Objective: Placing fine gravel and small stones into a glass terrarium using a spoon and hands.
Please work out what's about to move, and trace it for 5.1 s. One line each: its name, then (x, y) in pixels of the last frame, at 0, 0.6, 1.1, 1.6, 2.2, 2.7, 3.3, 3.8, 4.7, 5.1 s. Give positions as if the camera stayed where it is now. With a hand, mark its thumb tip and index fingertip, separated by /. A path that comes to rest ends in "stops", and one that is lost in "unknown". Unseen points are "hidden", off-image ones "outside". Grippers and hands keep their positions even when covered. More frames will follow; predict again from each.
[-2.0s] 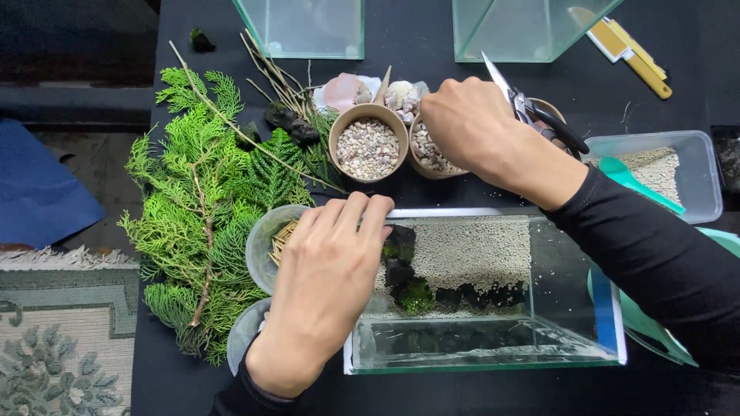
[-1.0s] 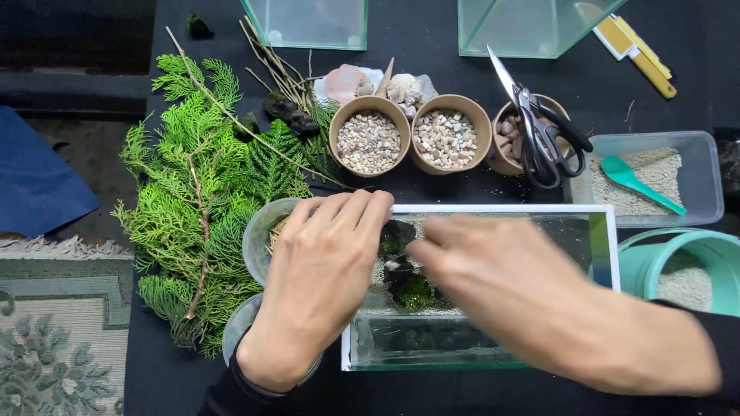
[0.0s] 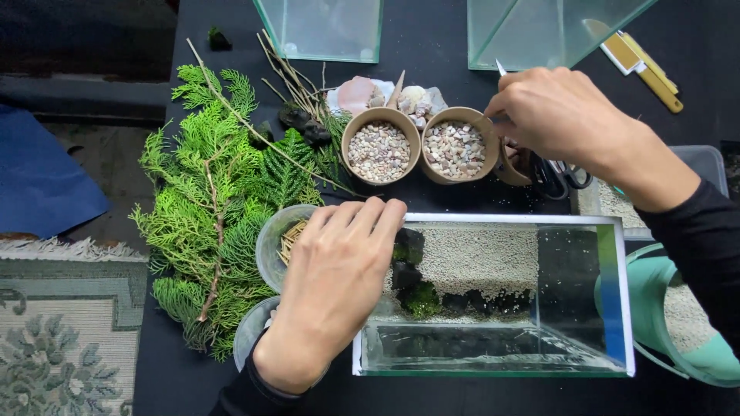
metal tweezers: hidden hidden (480, 124) (479, 132) (488, 132) (490, 144) (490, 141) hidden hidden hidden
left hand: (371, 234)/(393, 219) (369, 233)/(392, 225) (368, 234)/(392, 221) (369, 234)/(392, 222) (368, 233)/(390, 224) (372, 231)/(393, 223) (380, 227)/(392, 225) (374, 219)/(377, 209) (380, 214)/(371, 214) (381, 215)/(372, 214)
right hand: (493, 135)/(491, 112) (484, 142)/(486, 130) (489, 135)/(488, 119) (486, 137)/(498, 135) (494, 138)/(499, 125) (499, 148)/(505, 132) (496, 144)/(491, 130) (495, 264)/(456, 245) (437, 263)/(404, 250) (411, 249)/(393, 225)

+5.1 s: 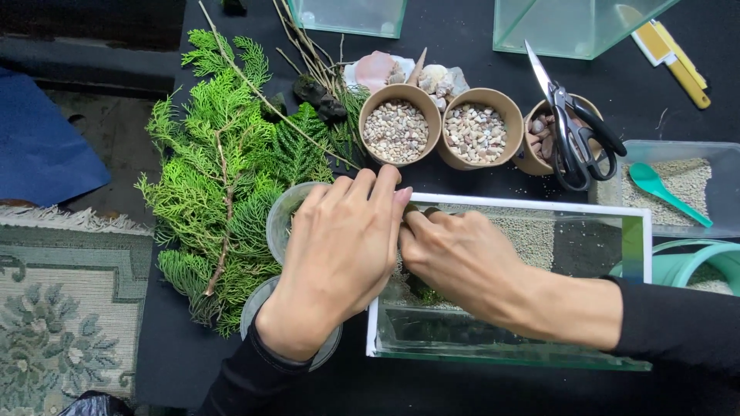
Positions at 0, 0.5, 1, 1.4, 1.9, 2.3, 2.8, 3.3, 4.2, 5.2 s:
right hand: (427, 233)/(410, 207) (430, 238)/(417, 228) (437, 235)/(423, 229) (429, 234)/(425, 232) (428, 231)/(423, 229) (424, 233)/(424, 230) (430, 239)/(428, 239) (427, 235)/(421, 226) (428, 237)/(420, 226) (429, 243)/(429, 246)

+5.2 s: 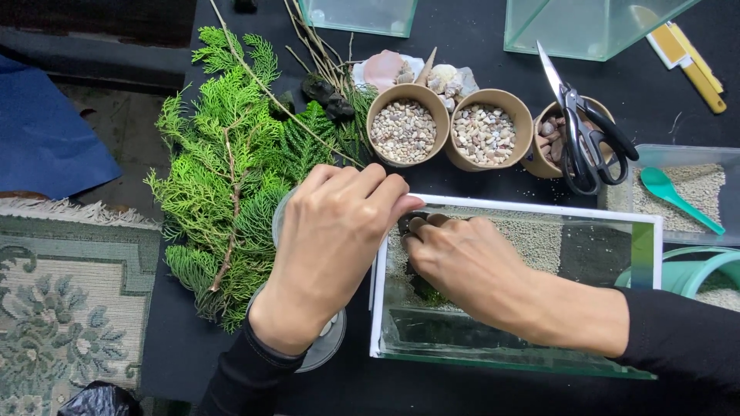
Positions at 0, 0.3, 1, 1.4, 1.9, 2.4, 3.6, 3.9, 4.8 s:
metal tweezers: hidden hidden hidden hidden hidden (542, 108) (506, 118) (516, 104) hidden
right hand: (435, 246)/(434, 249) (436, 244)/(434, 251) (431, 243)/(421, 231) (430, 239)/(421, 230) (473, 249)/(435, 238) (569, 107)/(552, 95) (522, 119)/(509, 107) (551, 101)/(526, 99) (456, 244)/(429, 228)

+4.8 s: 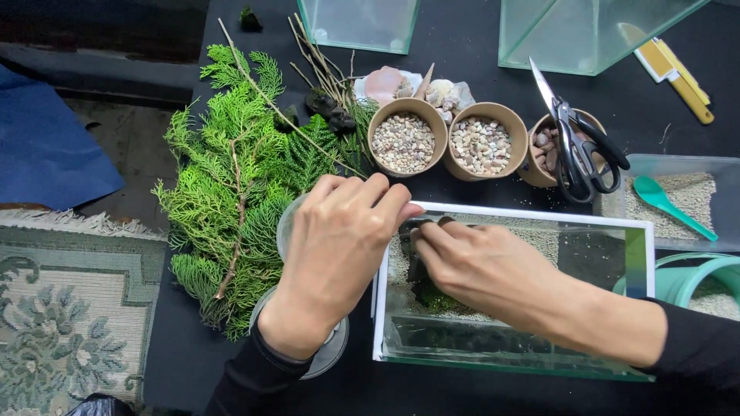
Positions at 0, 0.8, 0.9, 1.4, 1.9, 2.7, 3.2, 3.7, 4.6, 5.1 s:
metal tweezers: hidden (517, 125) (521, 131) (510, 134) (504, 132) (530, 120) (458, 248) (415, 222) (502, 129) (489, 128)
small white pebble: hidden hidden hidden hidden hidden hidden (440, 256) (421, 253) (396, 249) (396, 249)
left hand: (420, 206)/(395, 211) (470, 227)/(460, 196) (478, 230)/(468, 197) (468, 227)/(462, 200) (405, 196)/(399, 170) (385, 193)/(380, 165) (437, 214)/(429, 196) (422, 209)/(428, 195) stops
right hand: (455, 251)/(429, 236) (518, 138)/(517, 124) (512, 143)/(511, 131) (501, 143)/(504, 134) (500, 144)/(503, 127) (522, 130)/(521, 117) (494, 258)/(478, 239) (456, 249)/(433, 237) (504, 139)/(500, 123) (490, 138)/(489, 124)

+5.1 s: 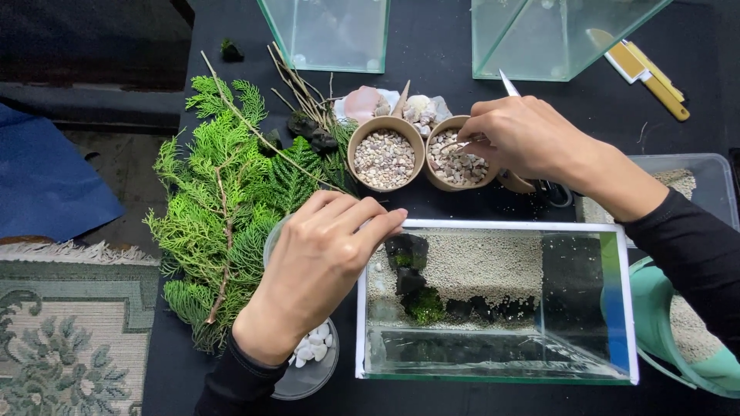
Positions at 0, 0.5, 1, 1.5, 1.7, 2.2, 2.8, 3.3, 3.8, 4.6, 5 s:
metal tweezers: (465, 142) (460, 143) (466, 141) (471, 141) (486, 129) (436, 258) hidden hidden hidden (460, 139) (462, 140)
small beige pebble: hidden hidden hidden hidden (456, 135) (410, 267) hidden hidden hidden hidden hidden
right hand: (467, 152)/(465, 137) (465, 151)/(463, 139) (467, 149)/(466, 137) (472, 149)/(469, 137) (482, 139)/(478, 128) (483, 264)/(455, 246) (407, 259)/(391, 251) (412, 261)/(392, 256) (516, 174)/(497, 155) (461, 148)/(458, 133) (463, 147)/(458, 133)

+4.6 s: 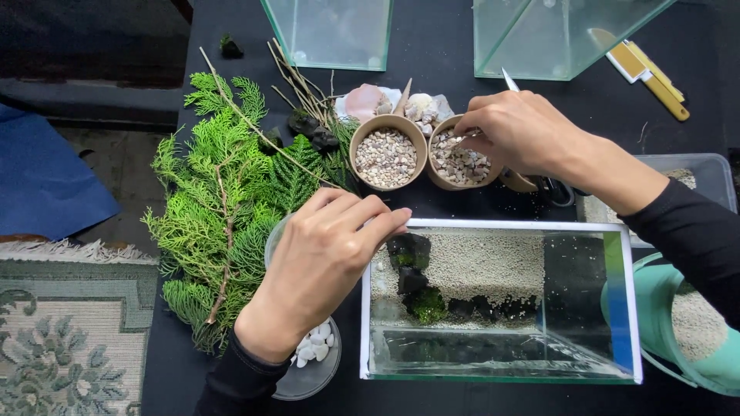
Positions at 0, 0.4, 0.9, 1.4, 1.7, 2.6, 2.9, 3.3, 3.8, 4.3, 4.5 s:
metal tweezers: (462, 138) (464, 138) (466, 143) (468, 139) (468, 139) (475, 139) (475, 135) (472, 138) (524, 156) (404, 238) (397, 238)
small pale pebble: hidden hidden hidden hidden hidden hidden hidden (454, 145) (487, 158) hidden hidden
right hand: (464, 147)/(460, 132) (466, 146)/(461, 132) (468, 154)/(469, 136) (466, 152)/(467, 136) (464, 152)/(465, 138) (473, 150)/(471, 134) (473, 148)/(470, 133) (474, 145)/(470, 135) (510, 175)/(499, 160) (433, 264)/(416, 252) (420, 262)/(412, 251)

